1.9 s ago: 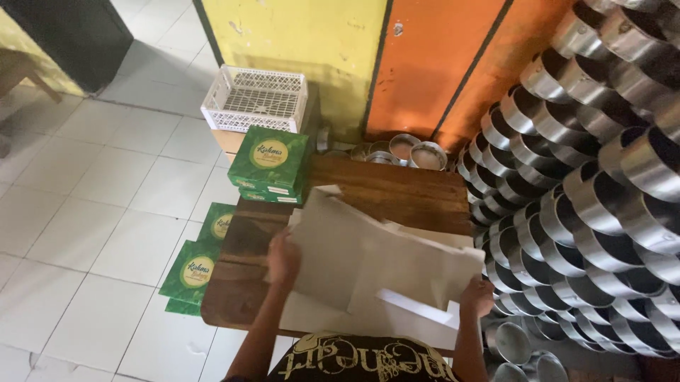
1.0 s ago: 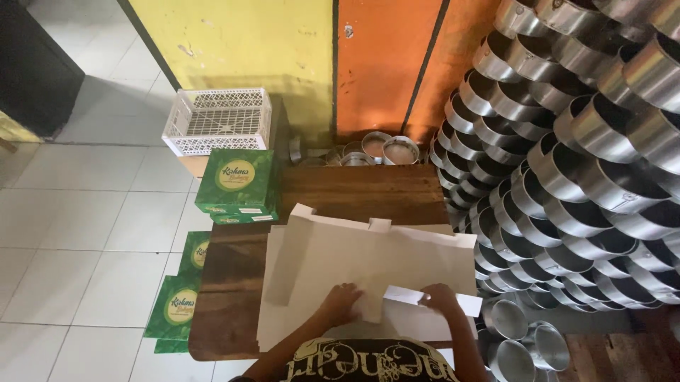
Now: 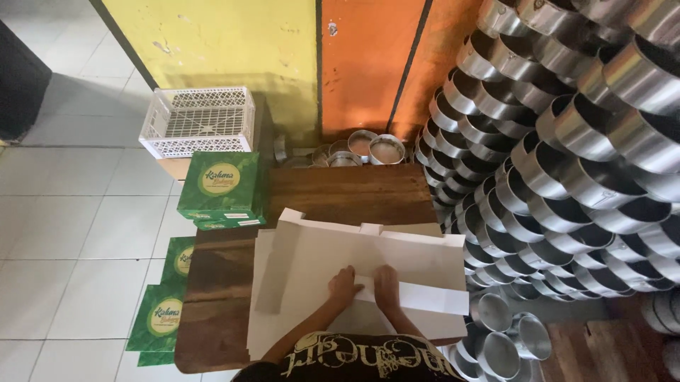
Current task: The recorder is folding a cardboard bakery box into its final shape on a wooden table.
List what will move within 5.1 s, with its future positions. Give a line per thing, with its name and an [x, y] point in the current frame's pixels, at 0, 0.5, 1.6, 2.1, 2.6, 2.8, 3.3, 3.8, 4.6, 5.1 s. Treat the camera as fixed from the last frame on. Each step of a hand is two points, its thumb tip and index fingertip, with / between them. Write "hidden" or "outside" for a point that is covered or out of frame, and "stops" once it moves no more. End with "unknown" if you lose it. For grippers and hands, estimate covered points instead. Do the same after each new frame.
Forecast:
cardboard bakery box blank: [367, 263] [367, 262] [373, 271] [381, 271] [377, 267] [377, 271] [376, 274] [378, 273] [378, 267] [382, 273]
left hand: [364, 286]/[352, 275] [355, 291]/[352, 272] [332, 322]/[334, 298] [335, 289]/[336, 285] [334, 276]/[327, 271] [352, 282]/[340, 265] [355, 280]/[350, 266] [296, 276]/[280, 264] [303, 329]/[293, 292] [294, 318]/[296, 319]
right hand: [374, 280]/[374, 271] [370, 276]/[368, 260] [372, 262]/[377, 275] [348, 295]/[357, 295] [353, 275]/[358, 267] [353, 277]/[359, 267] [359, 273]/[360, 267] [360, 271]/[363, 265] [345, 275]/[356, 281] [355, 280]/[369, 289]

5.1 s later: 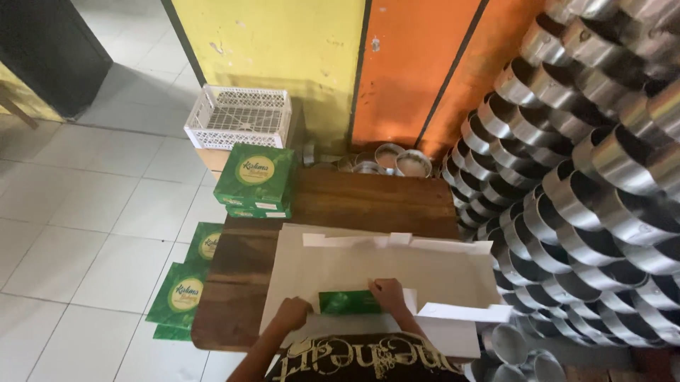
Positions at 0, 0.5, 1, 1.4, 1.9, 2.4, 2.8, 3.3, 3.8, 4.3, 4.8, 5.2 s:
cardboard bakery box blank: [395, 276] [396, 280] [398, 282] [401, 282] [401, 284] [396, 287] [393, 281] [369, 251] [370, 254] [381, 256] [367, 244] [364, 247]
left hand: [304, 311]/[306, 312] [318, 294]/[324, 285] [328, 274]/[314, 268] [323, 275]/[309, 263] [309, 275]/[300, 270] [302, 273]/[295, 269] [308, 251]/[308, 253] [333, 179]/[334, 169] [348, 299]/[330, 308] [369, 301]/[357, 281] [332, 323]/[321, 292] [319, 315]/[326, 298]
right hand: [369, 280]/[382, 291] [375, 284]/[380, 285] [377, 286]/[381, 285] [375, 288]/[381, 287] [377, 290]/[382, 290] [361, 302]/[365, 302] [370, 306]/[365, 301] [394, 281]/[396, 275] [428, 308]/[456, 293] [435, 335]/[439, 334] [370, 342]/[376, 309] [380, 329]/[377, 308]

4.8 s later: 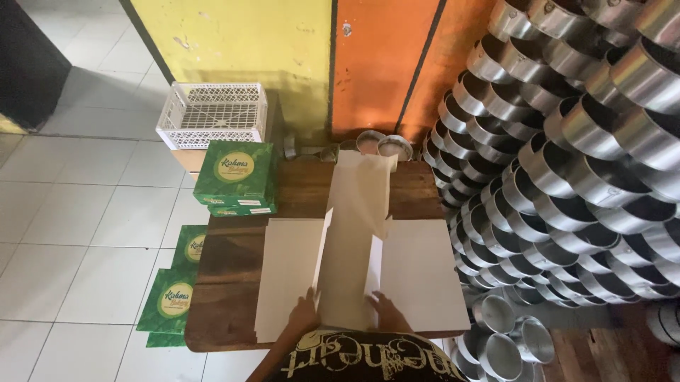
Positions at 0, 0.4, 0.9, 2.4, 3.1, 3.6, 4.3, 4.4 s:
cardboard bakery box blank: [355, 236] [352, 238] [344, 244] [346, 232] [343, 231] stops
left hand: [326, 316]/[313, 287] [313, 309]/[318, 291] [321, 308]/[313, 309] [374, 305]/[364, 310] [363, 308]/[365, 296] [361, 309]/[367, 286] [358, 307]/[363, 284] [358, 305]/[361, 283]
right hand: [365, 330]/[368, 298] [374, 317]/[369, 297] [371, 306]/[371, 306] [371, 292]/[373, 286] [379, 291]/[376, 286] [381, 288]/[380, 286] [371, 286]/[375, 288] [369, 285]/[372, 286]

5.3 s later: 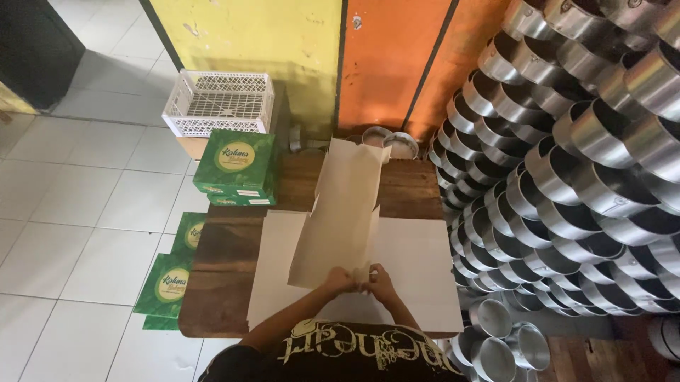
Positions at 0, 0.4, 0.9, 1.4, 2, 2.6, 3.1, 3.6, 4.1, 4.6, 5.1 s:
cardboard bakery box blank: [341, 218] [345, 219] [346, 219] [352, 220] [356, 223] [356, 222] [357, 224] [358, 226] [359, 222] [358, 226] [358, 229]
left hand: [362, 284]/[346, 284] [356, 284]/[357, 286] [361, 284]/[359, 288] [364, 287]/[367, 287] [308, 257]/[310, 250] [322, 281]/[318, 276] [320, 281]/[322, 293] [319, 286]/[324, 292] [331, 290]/[325, 287] [322, 286]/[314, 289] [321, 292]/[315, 294]
right hand: [363, 282]/[368, 270] [360, 282]/[369, 276] [357, 281]/[374, 276] [361, 279]/[376, 276] [375, 290]/[382, 272] [333, 293]/[331, 285] [321, 291]/[322, 287] [327, 290]/[332, 282] [326, 289]/[330, 286] [322, 289]/[320, 288] [321, 300]/[317, 297]

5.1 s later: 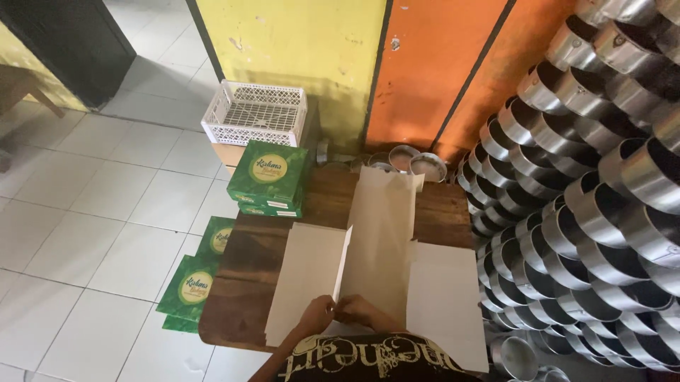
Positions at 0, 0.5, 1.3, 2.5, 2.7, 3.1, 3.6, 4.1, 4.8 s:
left hand: [337, 307]/[331, 308] [334, 311]/[327, 308] [351, 268]/[350, 253] [334, 256]/[333, 245] [335, 256]/[335, 237] [336, 256]/[333, 234] [334, 258]/[336, 238] stops
right hand: [336, 314]/[332, 311] [374, 275]/[375, 273] [400, 270]/[398, 258] [405, 272]/[400, 264] [402, 269]/[404, 256] [400, 267]/[406, 255] [401, 267]/[401, 256] [400, 265]/[402, 254] [401, 265]/[408, 252]

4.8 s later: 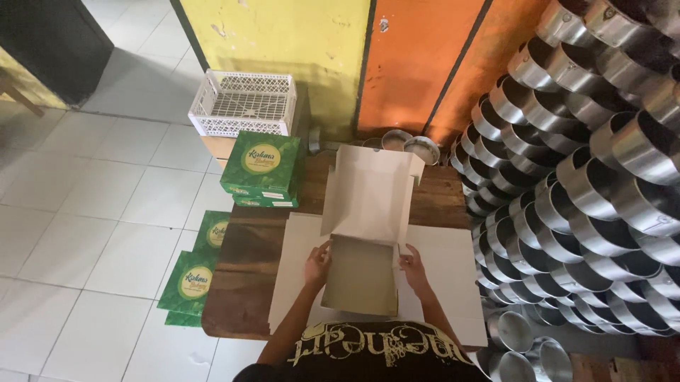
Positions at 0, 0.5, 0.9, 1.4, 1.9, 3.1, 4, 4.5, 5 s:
cardboard bakery box blank: [365, 236] [363, 241] [367, 242] [364, 244] [363, 241] [362, 247] [365, 246] [366, 244] [374, 247]
left hand: [330, 252]/[330, 240] [328, 251]/[328, 245] [333, 252]/[335, 252] [398, 256]/[397, 256] [393, 258]/[395, 255] [397, 260]/[391, 259] [375, 259]/[370, 256] [333, 245]/[329, 243] [341, 254]/[337, 250]
right hand: [399, 258]/[405, 244] [396, 261]/[400, 246] [396, 264]/[399, 247] [399, 262]/[397, 253] [399, 260]/[400, 254] [395, 259]/[395, 256] [396, 257]/[399, 246] [399, 254]/[401, 254] [350, 256]/[359, 261]

